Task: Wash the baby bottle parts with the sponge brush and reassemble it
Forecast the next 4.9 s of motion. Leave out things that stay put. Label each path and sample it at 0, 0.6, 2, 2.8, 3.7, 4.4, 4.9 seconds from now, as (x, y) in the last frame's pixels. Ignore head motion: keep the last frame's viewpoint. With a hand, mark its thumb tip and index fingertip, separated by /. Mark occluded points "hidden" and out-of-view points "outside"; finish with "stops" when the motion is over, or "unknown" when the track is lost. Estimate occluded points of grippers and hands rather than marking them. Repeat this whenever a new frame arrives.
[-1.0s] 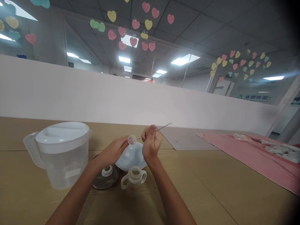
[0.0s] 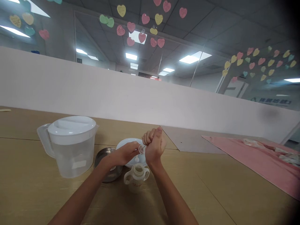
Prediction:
clear silicone bottle nipple: (137, 141) (137, 138) (139, 143) hidden (145, 143) hidden hidden
thin wire cleaning brush: (145, 146) hidden (144, 140) hidden hidden (134, 158) (134, 158)
white screw collar ring: (112, 167) (112, 167) hidden hidden hidden (110, 165) (126, 144)
right hand: (161, 126)/(153, 141) (145, 128)/(136, 133) (147, 127)/(148, 139) unknown

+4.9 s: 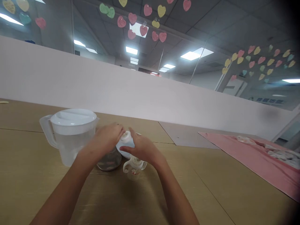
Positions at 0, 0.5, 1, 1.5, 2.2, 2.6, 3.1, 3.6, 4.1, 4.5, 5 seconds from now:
clear silicone bottle nipple: hidden (138, 129) (132, 127) (136, 129) (137, 131) (135, 145) (137, 155) stops
white screw collar ring: (126, 136) (137, 133) (132, 132) (138, 130) (138, 132) (134, 149) (136, 160) (137, 161) (136, 161) stops
left hand: (121, 132)/(119, 137) (134, 124)/(135, 128) (127, 115)/(130, 123) (140, 133)/(139, 125) (140, 134)/(138, 127) (132, 167)/(127, 149) (132, 171)/(129, 154) (132, 171)/(131, 156) (133, 171)/(130, 158) (131, 169)/(128, 154) (131, 170)/(130, 153)
right hand: (122, 146)/(128, 132) (129, 131)/(130, 126) (125, 132)/(129, 117) (131, 129)/(136, 119) (133, 132)/(136, 128) (126, 151)/(131, 142) (137, 161)/(136, 153) (137, 163)/(139, 155) (140, 166)/(140, 161) (135, 175)/(137, 165) (136, 172)/(140, 161)

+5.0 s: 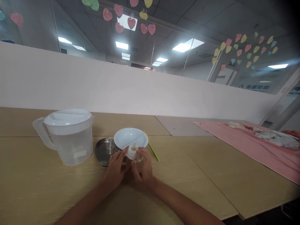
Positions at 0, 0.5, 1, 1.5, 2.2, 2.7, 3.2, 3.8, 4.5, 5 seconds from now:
clear dome bottle cap: (109, 146) (109, 146) (109, 146) (109, 146) (109, 146) (110, 146) (111, 147) (117, 151) (136, 147) (135, 149)
left hand: (130, 162)/(129, 147) (132, 162)/(126, 146) (132, 163)/(127, 148) (132, 163)/(127, 147) (125, 157)/(126, 147) (112, 149)/(113, 141) (112, 150)/(113, 141) (118, 157)/(115, 152) (131, 163)/(129, 147) (130, 162)/(130, 147)
right hand: (136, 162)/(138, 152) (134, 153)/(141, 141) (131, 154)/(135, 144) (133, 153)/(135, 146) (135, 153)/(136, 146) (136, 155)/(136, 146) (135, 157)/(136, 146) (133, 163)/(138, 146) (133, 154)/(138, 140) (134, 155)/(137, 143)

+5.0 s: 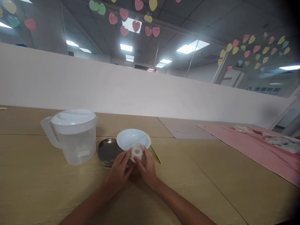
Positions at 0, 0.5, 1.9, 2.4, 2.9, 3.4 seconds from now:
clear dome bottle cap: (137, 151) (137, 151) (138, 151) (137, 150) (140, 150) (144, 149)

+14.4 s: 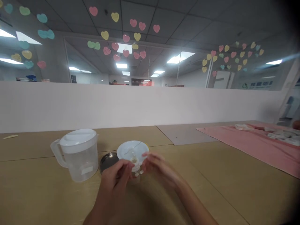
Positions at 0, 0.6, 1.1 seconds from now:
left hand: (129, 166)/(130, 170) (123, 165)/(122, 159) (130, 151)/(134, 148)
right hand: (150, 151)/(148, 152) (132, 165)/(133, 157) (130, 169)/(136, 156)

